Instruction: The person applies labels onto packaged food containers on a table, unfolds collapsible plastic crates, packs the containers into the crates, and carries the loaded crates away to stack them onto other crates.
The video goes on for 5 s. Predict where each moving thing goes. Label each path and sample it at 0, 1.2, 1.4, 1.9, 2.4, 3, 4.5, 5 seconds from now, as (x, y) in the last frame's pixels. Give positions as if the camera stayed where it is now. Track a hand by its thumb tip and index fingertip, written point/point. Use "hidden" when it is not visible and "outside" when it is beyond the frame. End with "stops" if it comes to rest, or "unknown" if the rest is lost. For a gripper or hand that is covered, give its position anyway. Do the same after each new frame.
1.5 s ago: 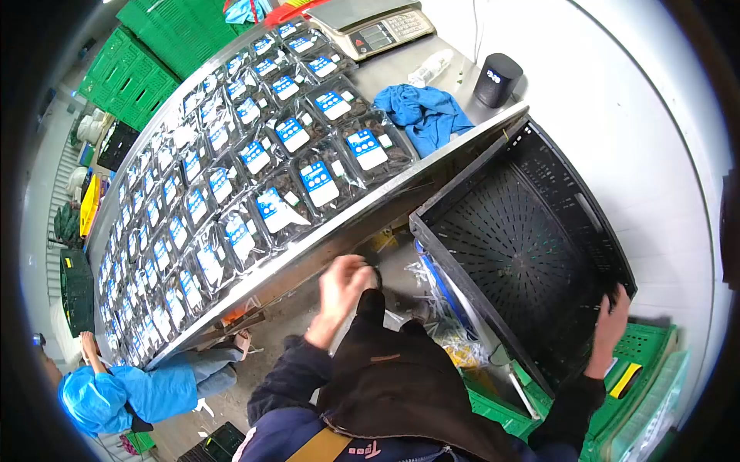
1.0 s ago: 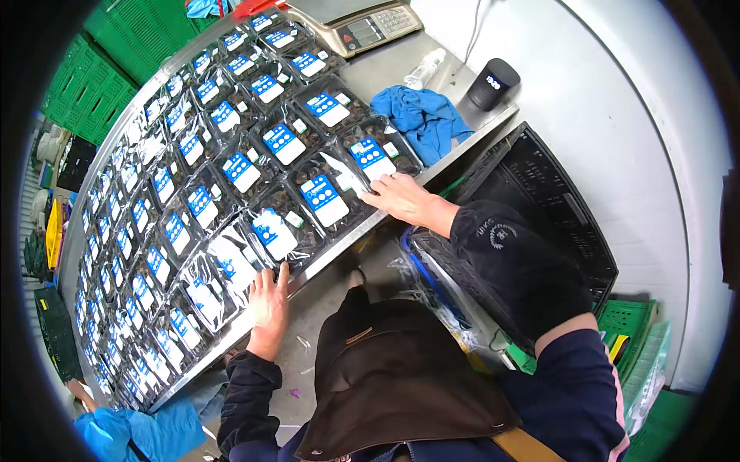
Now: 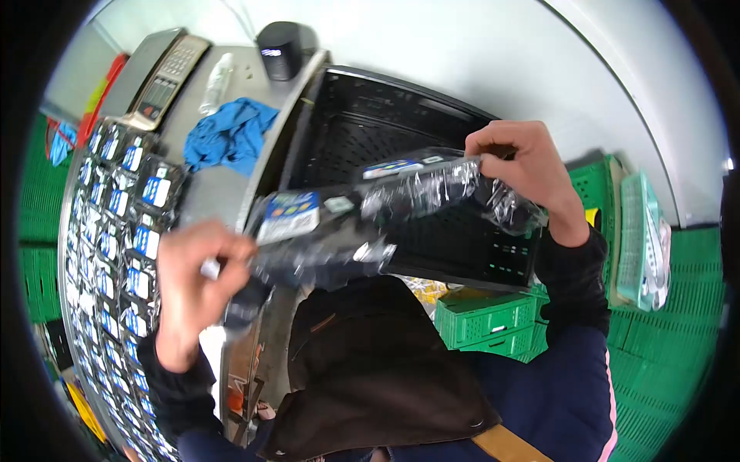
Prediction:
wrapped black food tray with blue label: (503, 202) (467, 246) (467, 246) (467, 246) (467, 246) (467, 246) hidden hidden
wrapped black food tray with blue label: (416, 185) (429, 234) (429, 234) (429, 234) (429, 234) (429, 234) (429, 234) hidden
wrapped black food tray with blue label: (312, 234) (370, 215) (373, 218) (373, 218) (373, 218) (373, 218) (373, 218) hidden
wrapped black food tray with blue label: (243, 300) (322, 214) (328, 209) (328, 209) (328, 209) (328, 209) (328, 209) hidden
wrapped black food tray with blue label: (158, 187) (158, 187) (158, 187) (154, 186) (155, 198) (485, 161) (484, 187) (484, 187)
wrapped black food tray with blue label: (147, 239) (147, 239) (147, 239) (146, 240) (122, 224) (456, 143) hidden hidden
wrapped black food tray with blue label: (139, 283) (139, 283) (139, 283) (138, 281) (143, 302) (412, 143) (386, 155) (386, 155)
wrapped black food tray with blue label: (135, 323) (135, 323) (135, 323) (132, 321) (150, 336) (337, 124) (339, 143) (339, 143)
left hand: (236, 261)/(239, 253) (313, 186)/(308, 160) (174, 264)/(158, 253) (158, 316)/(145, 305) (130, 320)/(127, 314) (386, 131)/(393, 127) (146, 268)/(131, 258) (122, 275)/(109, 267)
right hand: (483, 160)/(471, 153) (447, 178)/(451, 160) (298, 142)/(291, 124) (164, 217)/(158, 219) (131, 196)/(133, 187) (483, 164)/(484, 159) (325, 110)/(323, 106) (133, 182)/(127, 184)

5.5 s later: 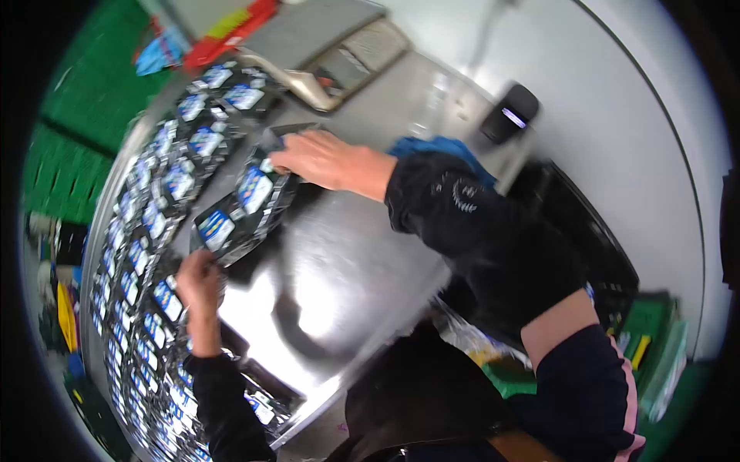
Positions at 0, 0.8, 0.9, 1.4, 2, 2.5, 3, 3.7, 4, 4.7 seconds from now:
wrapped black food tray with blue label: (295, 139) (596, 327) (576, 340) (571, 340) stops
wrapped black food tray with blue label: (261, 185) (574, 318) (555, 328) stops
wrapped black food tray with blue label: (225, 229) (553, 303) (527, 305) stops
wrapped black food tray with blue label: (202, 266) (531, 278) (503, 285) (514, 281) (495, 288) stops
wrapped black food tray with blue label: (245, 96) (245, 96) (245, 96) (245, 96) (245, 96) (245, 96) (245, 96) (243, 102) (264, 116) (625, 335)
wrapped black food tray with blue label: (206, 140) (206, 140) (206, 140) (206, 140) (206, 140) (206, 140) (206, 140) (210, 141) (231, 159) (600, 366)
wrapped black food tray with blue label: (178, 184) (178, 184) (178, 184) (178, 184) (178, 184) (178, 184) (178, 184) (178, 179) (188, 184) (526, 299)
wrapped black food tray with blue label: (154, 219) (154, 219) (154, 219) (154, 219) (154, 219) (154, 219) (154, 219) (154, 216) (163, 222) (466, 362)
left hand: (209, 267)/(209, 257) (546, 322)/(552, 320) (515, 328)/(518, 324) (539, 293)/(556, 274) (525, 285)/(525, 261) (512, 294)/(522, 278) (191, 236)/(182, 227) (182, 210)/(179, 199) (183, 220)/(183, 217) (512, 340)/(526, 332)
right hand: (292, 167)/(286, 167) (585, 349)/(583, 345) (563, 362)/(560, 357) (569, 307)/(570, 298) (576, 313)/(577, 307) (573, 256)/(575, 242) (281, 162)/(267, 147) (237, 133)/(231, 132) (256, 138)/(247, 139) (643, 365)/(647, 356)

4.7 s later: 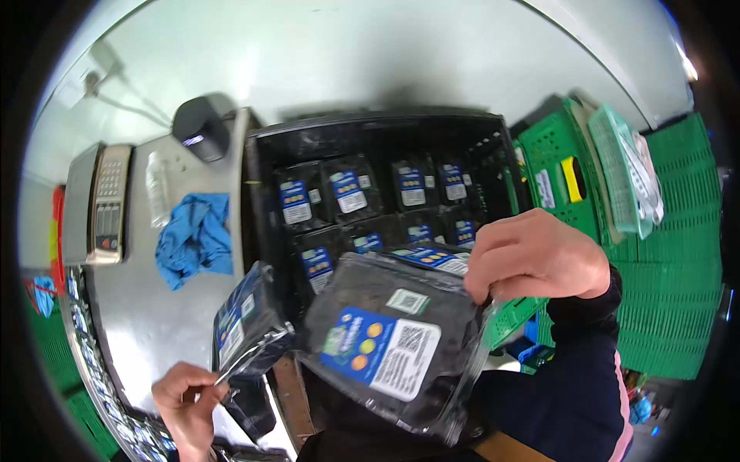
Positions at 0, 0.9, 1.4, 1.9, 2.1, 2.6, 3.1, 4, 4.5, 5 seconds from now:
wrapped black food tray with blue label: (434, 261) (457, 174) stops
wrapped black food tray with blue label: (391, 344) (411, 174) stops
wrapped black food tray with blue label: (249, 323) (371, 172) (364, 173) (363, 179) (357, 181) stops
wrapped black food tray with blue label: (245, 402) (351, 191) (333, 188) (306, 196) stops
wrapped black food tray with blue label: (73, 286) (73, 286) (73, 286) (73, 286) (73, 286) (73, 286) (73, 286) (73, 286) (78, 296) (111, 342)
wrapped black food tray with blue label: (80, 321) (80, 321) (80, 321) (80, 321) (80, 321) (80, 321) (80, 321) (80, 321) (87, 319) (115, 363)
wrapped black food tray with blue label: (88, 353) (88, 353) (88, 353) (88, 353) (88, 353) (88, 353) (88, 353) (88, 353) (91, 351) (131, 375)
wrapped black food tray with blue label: (99, 383) (99, 383) (99, 383) (99, 383) (99, 383) (99, 383) (99, 383) (99, 383) (99, 383) (138, 423)
left hand: (220, 388)/(211, 383) (360, 237)/(344, 221) (353, 205)/(347, 214) (287, 214)/(285, 213) (298, 218)/(282, 198) (332, 223)/(311, 203) (183, 330)/(171, 319) (102, 369)/(99, 369) (102, 369)/(100, 368) (136, 409)/(134, 407)
right hand: (490, 302)/(478, 292) (401, 215)/(399, 193) (384, 201)/(385, 192) (383, 205)/(379, 201) (371, 210)/(368, 203) (461, 185)/(460, 171) (313, 202)/(300, 193) (85, 309)/(79, 313) (87, 309)/(84, 312) (97, 342)/(98, 343)

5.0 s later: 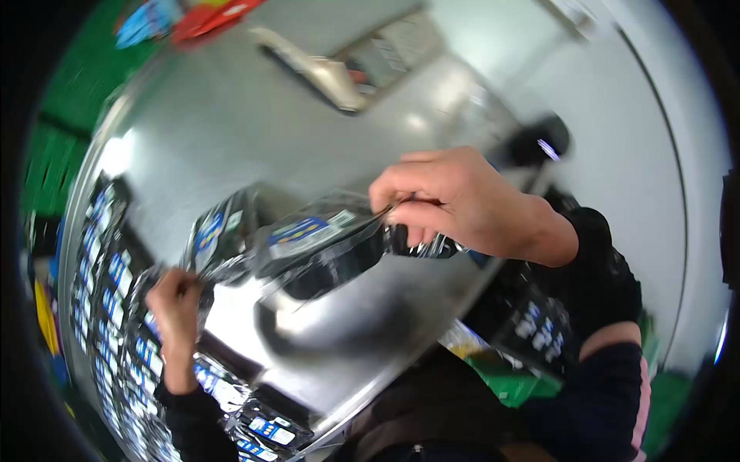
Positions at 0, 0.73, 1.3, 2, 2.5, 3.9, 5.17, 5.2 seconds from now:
wrapped black food tray with blue label: (428, 243) (608, 341) (563, 351) stops
wrapped black food tray with blue label: (321, 245) (600, 332) (550, 340) stops
wrapped black food tray with blue label: (225, 234) (600, 330) (545, 333) (536, 329) stops
wrapped black food tray with blue label: (162, 295) (593, 341) (543, 319) (514, 305) stops
wrapped black food tray with blue label: hidden hidden hidden hidden hidden (275, 419) (564, 414) (570, 404)
wrapped black food tray with blue label: hidden hidden hidden hidden hidden outside outside (602, 455)
left hand: (191, 285)/(190, 280) (590, 346)/(596, 347) (540, 338)/(557, 320) (506, 299)/(509, 293) (524, 352)/(536, 342) outside outside outside
right hand: (400, 216)/(388, 214) (608, 358)/(609, 355) (582, 329)/(589, 320) (569, 322)/(568, 316) (577, 321)/(579, 315) (299, 453)/(289, 453) (570, 448)/(575, 447) (570, 448)/(575, 447)

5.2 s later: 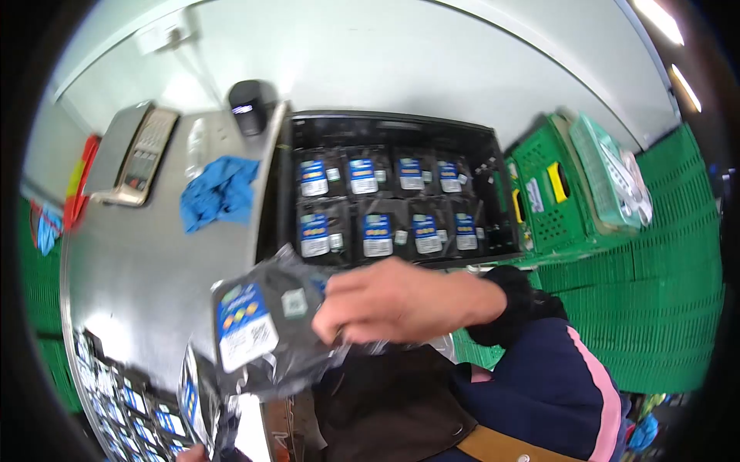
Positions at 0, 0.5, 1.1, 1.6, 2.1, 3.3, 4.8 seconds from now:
black open plastic crate: (391, 194) (391, 194) (391, 194) (391, 194) (391, 194) (420, 222) (532, 453)
wrapped black food tray with blue label: (467, 230) (467, 230) (467, 230) (467, 230) (467, 230) (467, 262) outside
wrapped black food tray with blue label: (428, 231) (428, 231) (428, 231) (428, 231) (428, 231) (419, 257) outside
wrapped black food tray with blue label: (382, 232) (382, 232) (382, 232) (382, 232) (382, 232) (384, 253) (538, 451)
wrapped black food tray with blue label: (319, 232) (319, 232) (319, 232) hidden hidden hidden (568, 444)
wrapped black food tray with blue label: (345, 275) (473, 157) (461, 170) (461, 170) (459, 168) (478, 195) outside
wrapped black food tray with blue label: (268, 323) (449, 151) (424, 161) (419, 158) (432, 158) (444, 185) outside
wrapped black food tray with blue label: (202, 398) (405, 146) (392, 163) (390, 157) (396, 152) (406, 184) (568, 446)
wrapped black food tray with blue label: (225, 439) (362, 151) (335, 164) (346, 156) (346, 156) hidden (584, 437)
left hand: (203, 460)/(198, 450) (364, 176)/(373, 166) (337, 196)/(340, 186) (389, 196)/(401, 174) (434, 168)/(439, 144) (410, 182)/(402, 182) (575, 393)/(569, 394)
right hand: (353, 342)/(339, 336) (471, 181)/(467, 170) (429, 193)/(428, 171) (426, 172)/(435, 155) (462, 177)/(472, 164) (507, 217)/(511, 223) outside

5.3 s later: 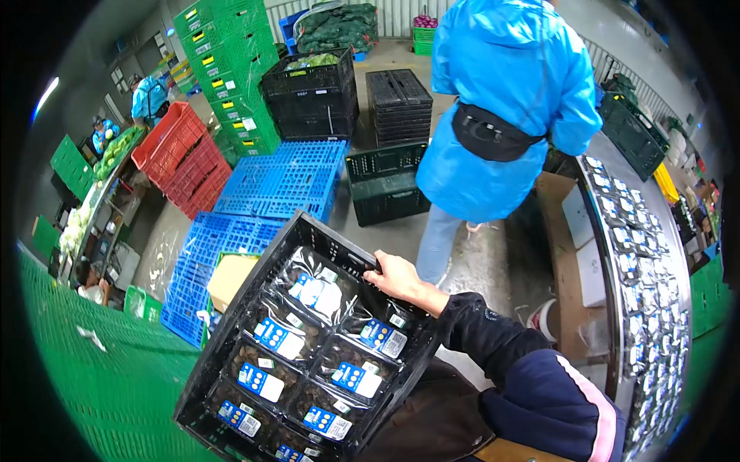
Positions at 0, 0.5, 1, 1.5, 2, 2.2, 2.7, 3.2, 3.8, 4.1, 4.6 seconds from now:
black open plastic crate: (312, 352) (318, 227) (327, 154) (328, 118) (319, 120) (306, 131) (302, 138) (307, 146) stops
wrapped black food tray with blue label: (382, 335) (380, 227) (380, 157) (373, 122) (353, 119) (337, 135) (323, 145) (320, 154) stops
wrapped black food tray with blue label: (356, 377) (349, 251) (347, 170) (346, 130) (329, 128) (315, 141) (304, 147) (304, 156) stops
wrapped black food tray with blue label: (327, 419) (312, 277) (312, 181) (314, 137) (302, 134) (290, 144) (285, 148) (287, 157) stops
wrapped black food tray with blue label: (294, 452) (268, 312) (269, 199) (276, 149) (274, 141) (264, 149) (265, 149) (274, 155) stops
wrapped black food tray with blue label: (316, 290) (345, 178) (363, 123) (363, 96) (347, 102) (337, 115) (329, 126) (328, 137) stops
wrapped black food tray with blue label: (280, 335) (310, 206) (333, 138) (336, 106) (326, 111) (317, 122) (312, 129) (313, 139) stops
wrapped black food tray with blue label: (261, 379) (280, 224) (302, 144) (310, 110) (305, 115) (296, 124) (295, 130) (297, 139) stops
wrapped black food tray with blue label: (239, 418) (247, 234) (272, 142) (284, 105) (285, 110) (278, 119) (279, 125) (285, 136) stops

